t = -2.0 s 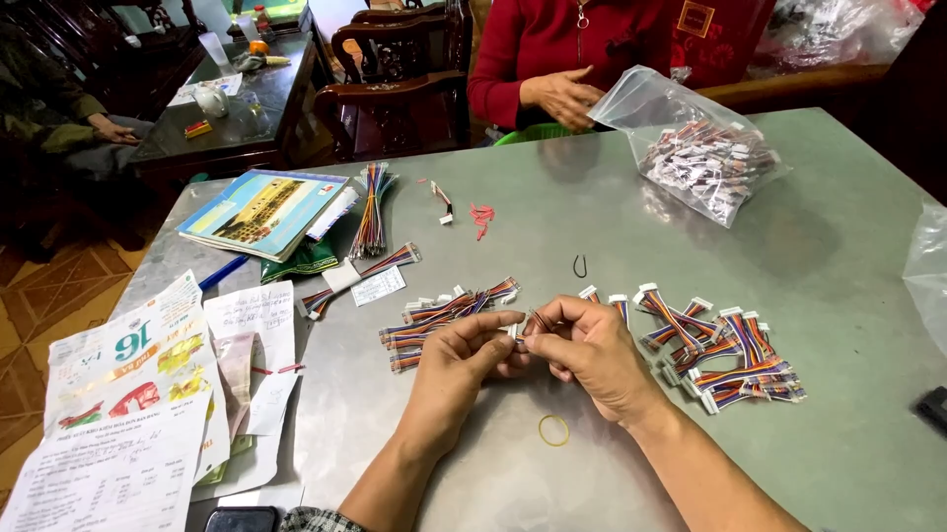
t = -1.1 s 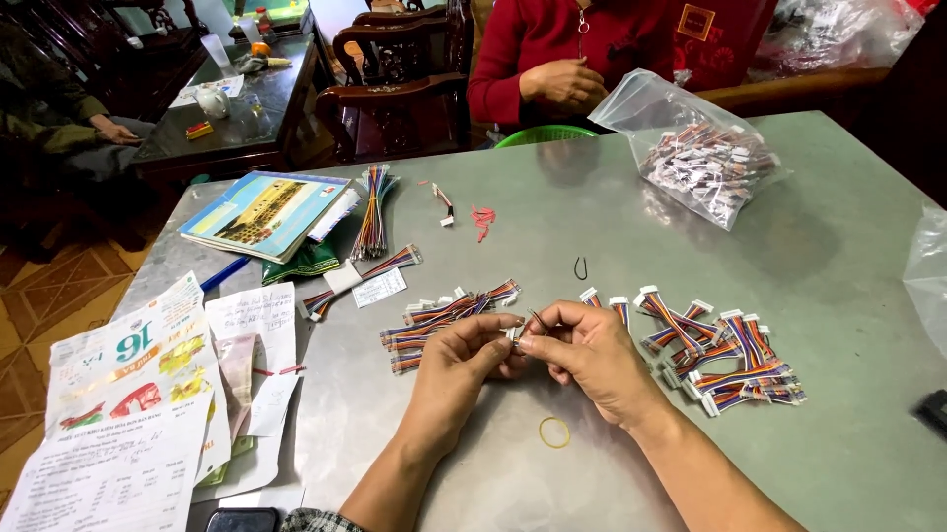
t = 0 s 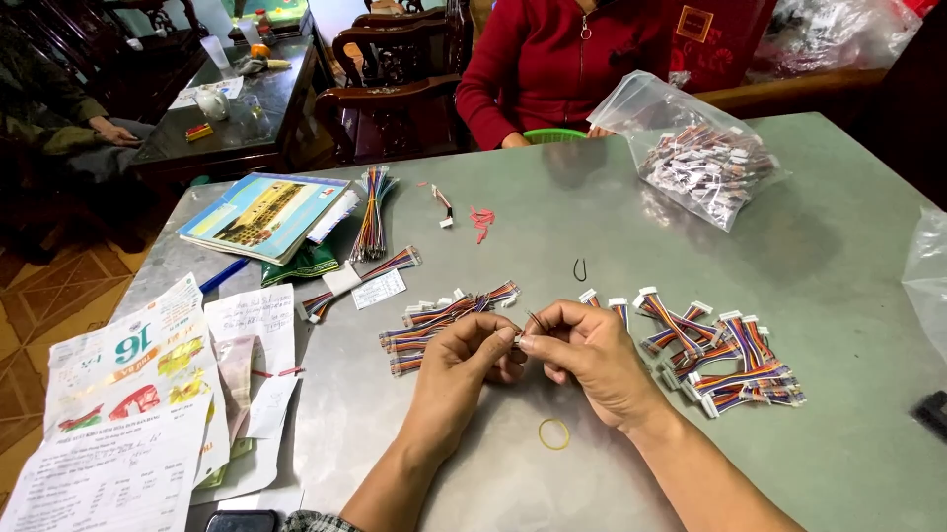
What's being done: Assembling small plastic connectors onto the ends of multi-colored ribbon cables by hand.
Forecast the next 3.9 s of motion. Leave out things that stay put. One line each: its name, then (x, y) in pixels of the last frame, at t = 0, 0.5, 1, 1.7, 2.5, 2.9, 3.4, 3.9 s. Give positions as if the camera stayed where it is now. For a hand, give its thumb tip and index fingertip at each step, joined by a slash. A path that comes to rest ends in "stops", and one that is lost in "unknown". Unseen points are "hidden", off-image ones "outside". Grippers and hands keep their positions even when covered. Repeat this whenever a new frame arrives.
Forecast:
left hand: (512, 330)/(516, 342) (507, 340)/(522, 320) (509, 339)/(525, 323) (514, 331)/(520, 337) (512, 334)/(522, 325) (510, 338)/(522, 321) (508, 337)/(513, 326) (509, 338)/(515, 328)

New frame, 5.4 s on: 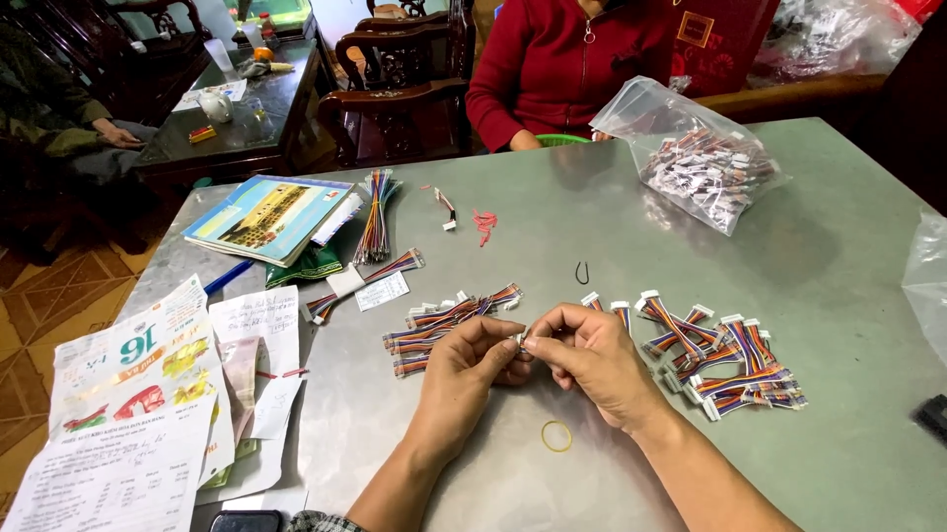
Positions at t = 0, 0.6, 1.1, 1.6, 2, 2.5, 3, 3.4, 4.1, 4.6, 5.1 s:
multi-colored ribbon cable: (530, 344) (593, 317) (598, 304) stops
multi-colored ribbon cable: hidden hidden (513, 331) (507, 334) (515, 328) (545, 298) (543, 307) (548, 315) (542, 327) (546, 332) (544, 323)
left hand: (516, 341)/(521, 336) (477, 334)/(472, 305) (464, 357)/(483, 335) (452, 349)/(466, 327) (449, 347)/(462, 324) (449, 344)/(464, 336) (531, 348)/(533, 358) (533, 354)/(527, 381) (527, 369)/(520, 384) (544, 360)/(537, 386) (536, 355)/(535, 372)
right hand: (526, 341)/(532, 350) (582, 314)/(587, 305) (557, 338)/(530, 312) (545, 347)/(544, 351) (550, 332)/(545, 322) (552, 324)/(545, 303) (527, 331)/(534, 344) (528, 337)/(549, 350) (530, 341)/(537, 348) (534, 324)/(538, 335) (532, 317)/(526, 326)

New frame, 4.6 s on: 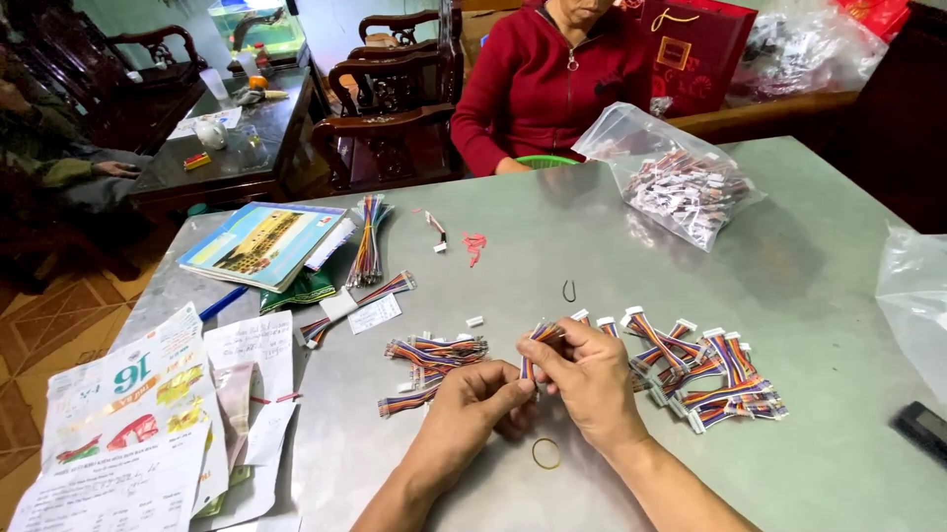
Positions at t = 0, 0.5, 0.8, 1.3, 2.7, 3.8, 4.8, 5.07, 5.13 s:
multi-colored ribbon cable: (534, 352) (532, 344) (549, 334) (535, 336) (528, 350) (522, 352) (532, 348) (528, 349) (524, 352)
small white plastic connector: (517, 375) (520, 373) (513, 372) (506, 357) (499, 354) (509, 359) (504, 356) stops
left hand: (533, 380)/(527, 406) (525, 375)/(525, 392) (517, 383)/(518, 359) (502, 366)/(506, 363) (492, 349)/(502, 339) (502, 351)/(504, 362) (504, 362)/(511, 340) stops
right hand: (523, 344)/(527, 355) (520, 338)/(514, 347) (539, 325)/(542, 333) (532, 352)/(530, 349) (519, 367)/(514, 361) (511, 365)/(519, 368) (522, 368)/(530, 366) (514, 367)/(529, 371) (513, 369)/(526, 372)

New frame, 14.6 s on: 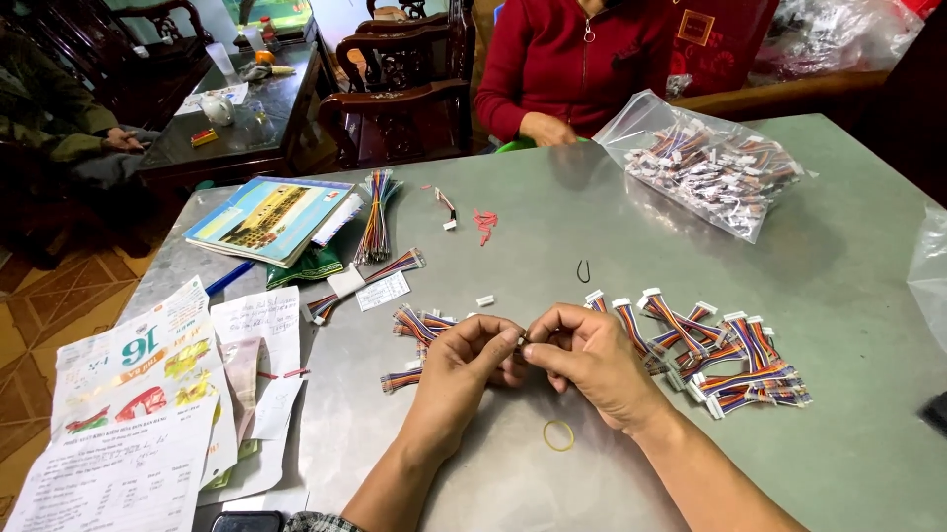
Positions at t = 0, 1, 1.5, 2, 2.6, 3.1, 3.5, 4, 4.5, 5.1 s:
multi-colored ribbon cable: hidden hidden hidden hidden hidden hidden hidden (522, 327) (558, 290) (547, 298)
small white plastic connector: (485, 300) (485, 300) (485, 300) (485, 300) (485, 300) (485, 300) (485, 300) (485, 300) (485, 300) (517, 332)
left hand: (517, 333)/(522, 343) (514, 344)/(532, 330) (515, 343)/(530, 331) (515, 343)/(521, 332) (517, 345)/(525, 336) (514, 337)/(514, 312) (463, 324)/(469, 297) (448, 346)/(464, 297) (481, 363)/(513, 328) (531, 347)/(520, 325)
right hand: (524, 350)/(533, 350) (536, 342)/(546, 346) (530, 348)/(542, 348) (530, 339)/(540, 345) (533, 350)/(548, 356) (534, 335)/(548, 334) (526, 350)/(533, 332) (553, 343)/(555, 344) (551, 308)/(542, 307) (533, 319)/(539, 329)

